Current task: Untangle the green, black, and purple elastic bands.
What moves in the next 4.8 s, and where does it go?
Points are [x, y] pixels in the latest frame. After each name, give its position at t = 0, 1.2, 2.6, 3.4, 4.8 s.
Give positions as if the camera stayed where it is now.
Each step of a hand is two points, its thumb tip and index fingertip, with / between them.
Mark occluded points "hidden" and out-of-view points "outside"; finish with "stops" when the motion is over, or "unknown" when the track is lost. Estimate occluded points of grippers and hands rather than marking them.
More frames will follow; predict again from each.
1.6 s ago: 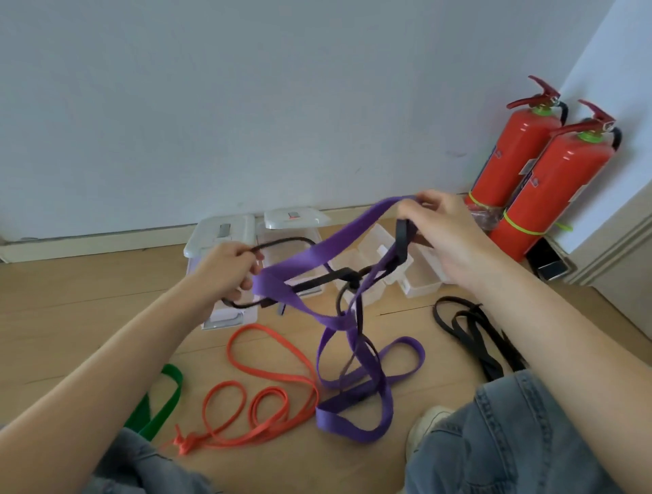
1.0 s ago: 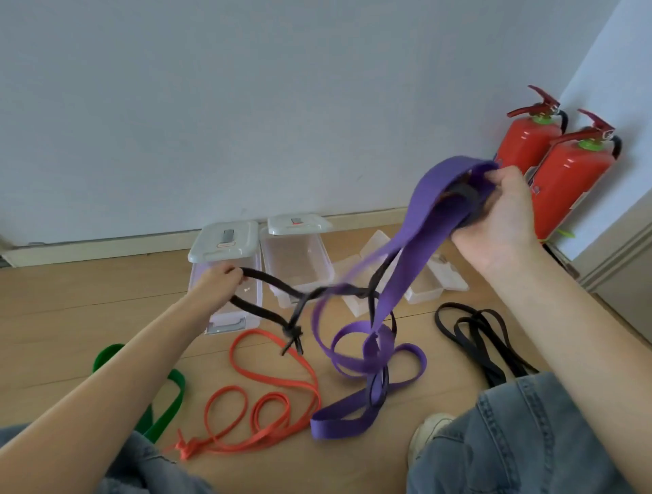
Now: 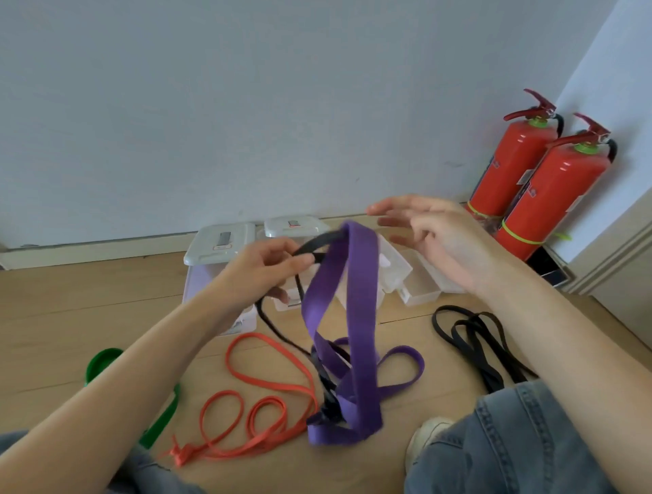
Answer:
purple elastic band: [362, 326] [336, 367] [337, 424] [319, 427] [387, 380]
thin knotted black elastic band: [311, 336] [289, 275] [309, 320] [303, 306] [307, 331]
left hand: [313, 256]/[313, 265] [308, 205]/[302, 212] [341, 282]/[342, 277] [327, 251]/[337, 270] [309, 265]/[321, 268]
right hand: [409, 239]/[370, 218] [345, 273]/[330, 232] [330, 327]/[309, 289] [336, 314]/[333, 306] [346, 289]/[387, 294]

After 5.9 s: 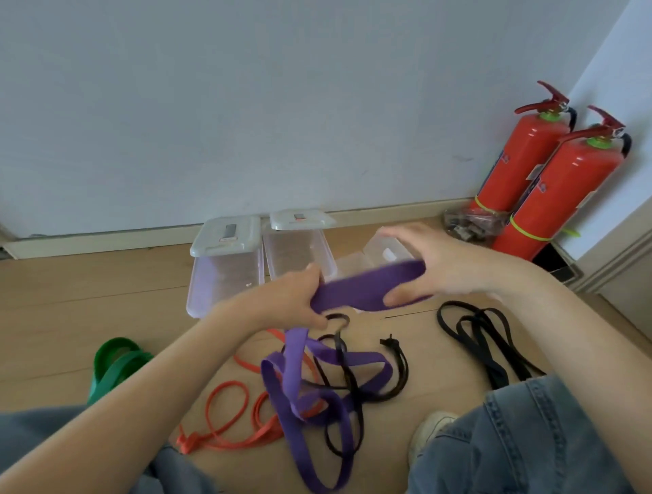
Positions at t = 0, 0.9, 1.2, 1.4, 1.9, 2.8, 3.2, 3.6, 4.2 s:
purple elastic band: [295, 351] [348, 292] [309, 278] [273, 302] [340, 291] [380, 289] [355, 267] [355, 315] [343, 343]
left hand: [328, 319]/[323, 294] [348, 348]/[351, 330] [324, 305]/[310, 283] [332, 256]/[312, 229] [344, 356]/[341, 343] [340, 321]/[343, 317] [326, 272]/[339, 239] [346, 303]/[347, 296] [347, 285]/[354, 250]
right hand: [380, 303]/[371, 227] [396, 216]/[387, 213] [412, 204]/[405, 207] [378, 310]/[380, 255] [375, 238]/[371, 229] [377, 246]/[375, 240] [397, 331]/[372, 266] [374, 259]/[372, 243] [354, 311]/[352, 282]

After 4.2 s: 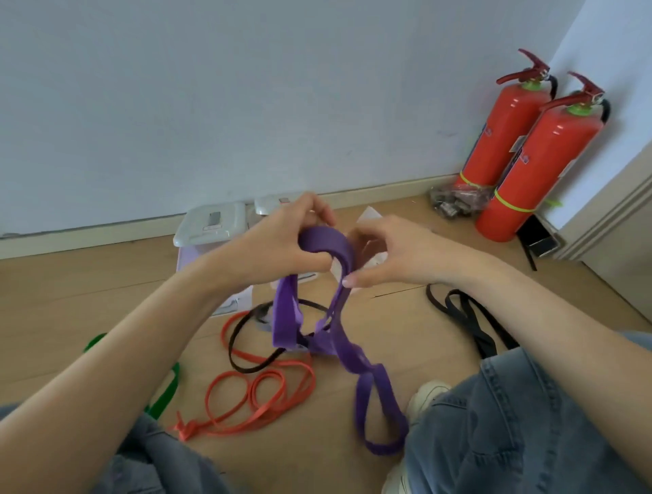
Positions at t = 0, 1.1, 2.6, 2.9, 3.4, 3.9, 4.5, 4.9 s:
purple elastic band: [331, 321] [330, 330] [354, 365] stops
thin knotted black elastic band: [265, 338] [280, 361] [335, 254] [357, 197] [376, 276] [398, 229] [481, 258] [537, 317]
left hand: [330, 261]/[335, 224] [327, 264]/[324, 249] [355, 217]/[355, 199] [347, 256]/[345, 215] [312, 255]/[317, 250] [380, 301]/[395, 293] [468, 238]/[459, 254] [510, 312]/[500, 304]
right hand: [338, 286]/[336, 258] [330, 293]/[323, 258] [332, 303]/[315, 256] [348, 179]/[347, 192] [379, 235]/[377, 233] [397, 164]/[397, 173] [522, 219]/[525, 221] [552, 291]/[553, 294]

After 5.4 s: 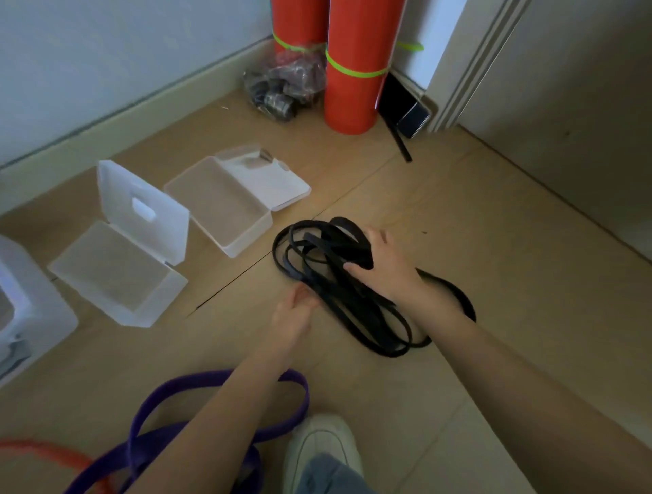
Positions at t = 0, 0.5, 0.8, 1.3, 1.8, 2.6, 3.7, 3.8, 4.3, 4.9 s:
purple elastic band: [173, 433] [173, 433] [173, 433] outside [228, 416] [178, 457] [201, 437] [214, 430] [202, 434] [199, 416]
orange elastic band: [46, 453] [46, 453] [46, 453] [46, 453] [46, 453] [46, 453] [46, 453] [46, 453] [46, 453] outside
left hand: [315, 298]/[307, 282] [317, 295]/[323, 291] [208, 356]/[217, 344] [149, 485]/[136, 453] [143, 351]/[168, 359] outside/[138, 479] [152, 412]/[116, 407] [187, 395]/[149, 386] [140, 432]/[148, 424] outside
right hand: [341, 261]/[365, 222] [344, 299]/[358, 256] [290, 322]/[297, 290] [193, 462]/[177, 373] [227, 353]/[239, 322] [260, 383]/[236, 330] [249, 371]/[262, 337] [279, 360]/[292, 327] [226, 414]/[234, 361] outside/[47, 481]

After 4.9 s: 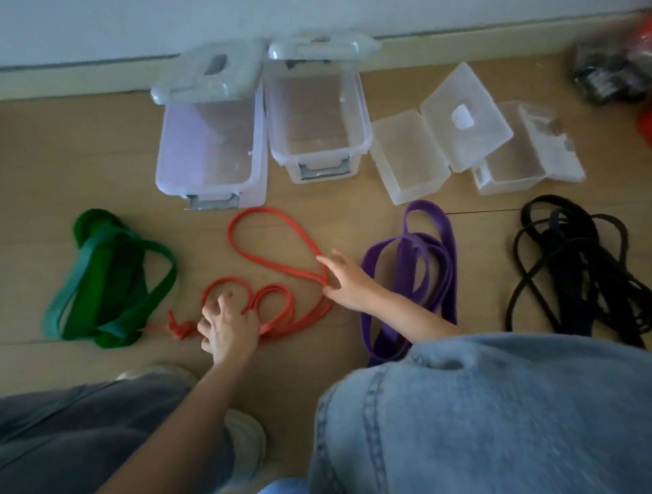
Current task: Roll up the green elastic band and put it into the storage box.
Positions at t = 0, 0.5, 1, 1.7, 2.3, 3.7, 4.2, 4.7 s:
orange elastic band: [273, 290] [244, 292] [247, 297] [205, 317] [224, 307] stops
green elastic band: [107, 280] [107, 280] [107, 280] [119, 282] [109, 281] [158, 167] [202, 233] outside
left hand: [245, 313]/[228, 292] [232, 291]/[226, 272] [241, 289]/[232, 269] [147, 283]/[131, 259] [113, 286]/[50, 253] [32, 82]/outside [128, 183]/[98, 152] outside
right hand: [321, 287]/[316, 253] [274, 346]/[271, 314] [279, 297]/[278, 268] [171, 271]/[155, 256] [57, 265]/[41, 251] unknown

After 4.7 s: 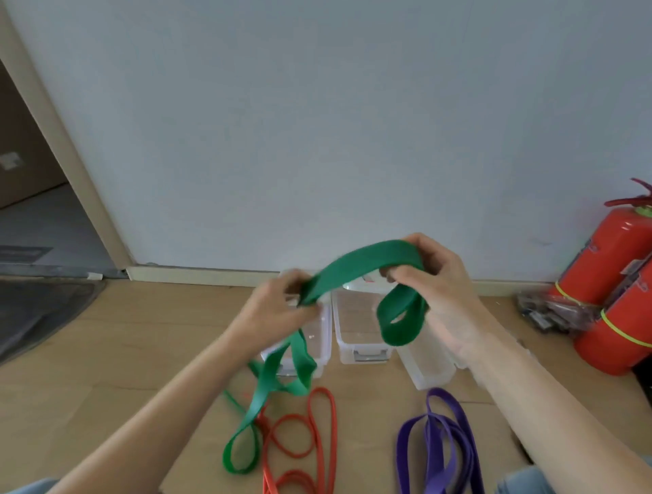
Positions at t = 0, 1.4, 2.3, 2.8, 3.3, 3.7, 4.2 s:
green elastic band: [326, 280] [319, 322] [330, 245] [368, 275] [341, 240] [358, 366] [360, 398]
left hand: [324, 301]/[324, 289] [333, 351]/[333, 335] [337, 262]/[339, 248] [358, 327]/[357, 311] [314, 254]/[320, 256] [350, 335]/[355, 337] [352, 345]/[351, 343]
right hand: [379, 274]/[385, 264] [374, 366]/[371, 300] [394, 370]/[372, 327] [378, 287]/[382, 275] [404, 380]/[402, 357] [371, 323]/[373, 315] [366, 399]/[356, 333]

